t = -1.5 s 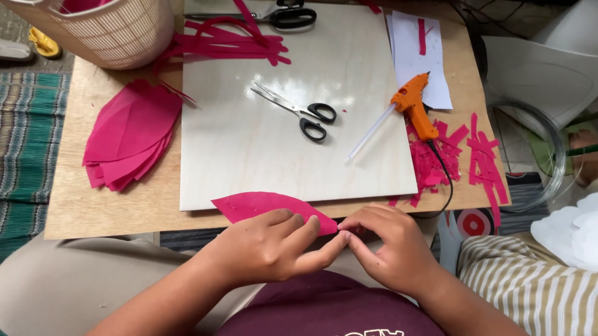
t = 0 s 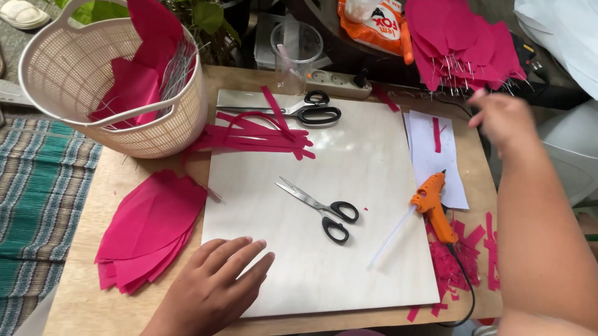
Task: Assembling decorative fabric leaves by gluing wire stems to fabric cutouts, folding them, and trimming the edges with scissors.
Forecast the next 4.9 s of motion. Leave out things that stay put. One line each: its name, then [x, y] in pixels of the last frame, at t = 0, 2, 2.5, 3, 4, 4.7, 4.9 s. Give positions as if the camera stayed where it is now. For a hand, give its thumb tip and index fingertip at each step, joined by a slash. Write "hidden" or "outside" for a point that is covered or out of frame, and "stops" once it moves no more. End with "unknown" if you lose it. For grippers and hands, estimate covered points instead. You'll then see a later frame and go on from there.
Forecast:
pink fabric leaf cutout: [148, 218] [148, 218] [148, 218] [147, 209] [283, 247] [295, 240] [295, 240]
small black-handled scissors: [321, 208] [321, 208] [321, 208] [321, 208] [321, 208] [356, 168] [354, 170]
left hand: [263, 273]/[269, 261] [246, 320]/[239, 315] [128, 244]/[101, 227] [139, 236]/[111, 219] [256, 285]/[258, 260] [273, 292]/[271, 253] [274, 294]/[272, 249]
right hand: [477, 88]/[468, 103] [594, 272]/[590, 281] unknown

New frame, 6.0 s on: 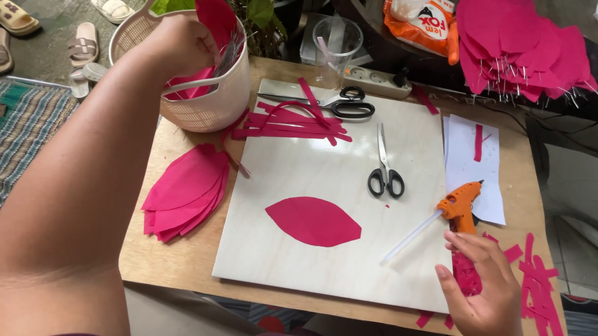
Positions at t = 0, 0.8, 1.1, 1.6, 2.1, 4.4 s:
left hand: [211, 60]/[218, 62] [200, 36]/[197, 31] [191, 5]/[189, 3] outside outside [185, 70]/[194, 35]
right hand: [440, 266]/[449, 236] [436, 305]/[441, 270] [445, 302]/[449, 270] [446, 290]/[441, 261] [430, 277]/[424, 250] [407, 260]/[403, 238]

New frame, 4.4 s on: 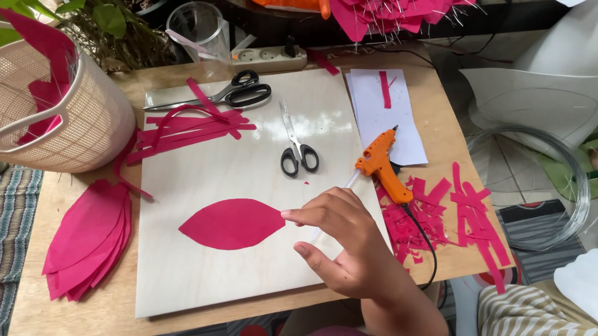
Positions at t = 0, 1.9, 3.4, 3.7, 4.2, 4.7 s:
thin metal wire: hidden hidden [276, 218] [276, 220] [284, 231] [291, 233]
left hand: [36, 110]/[33, 69] outside [206, 196]/[203, 202] [206, 199]/[203, 205] [225, 198]/[220, 206] [236, 201]/[232, 209]
right hand: [296, 243]/[288, 220] [304, 232]/[298, 209] [322, 231]/[327, 234] [323, 233]/[332, 236] [305, 258]/[311, 253] [305, 241]/[305, 241]

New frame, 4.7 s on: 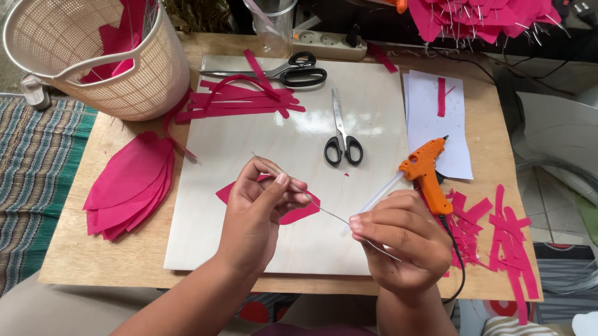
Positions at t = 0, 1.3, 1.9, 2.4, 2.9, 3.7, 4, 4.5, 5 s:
thin metal wire: [338, 217] [336, 223] [345, 223] [343, 224] [334, 221] [358, 240] [370, 240] [377, 249] [377, 255]
left hand: [285, 176]/[280, 183] [292, 180]/[289, 187] [302, 184]/[299, 191] [300, 184]/[297, 191] [288, 181]/[285, 187] [316, 201]/[311, 204] [310, 208]/[286, 180] [310, 223]/[322, 221] [313, 229]/[320, 227]
right hand: [354, 227]/[355, 227] [372, 234]/[365, 244] [360, 239]/[356, 229] [359, 235]/[354, 231] [375, 253]/[372, 246] [345, 237]/[349, 234] [355, 233]/[355, 235] [362, 236]/[355, 241] [359, 244]/[357, 249]

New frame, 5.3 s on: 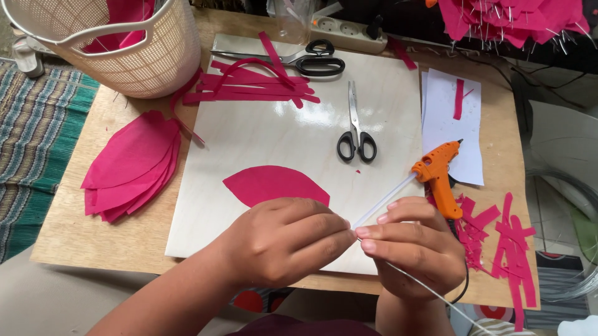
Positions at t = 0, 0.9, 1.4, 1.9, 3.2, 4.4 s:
thin metal wire: [398, 269] [413, 268] [410, 276] [409, 275] [409, 267] [402, 279]
left hand: [340, 239]/[348, 234] [323, 222]/[332, 220] [320, 225]/[329, 220] [318, 228]/[325, 223] [320, 241]/[326, 232] [314, 241]/[319, 239]
right hand: [366, 242]/[364, 243] [375, 246]/[375, 246] [387, 260]/[385, 260] [399, 261]/[400, 272] [405, 262]/[407, 267] [402, 284]/[428, 292]

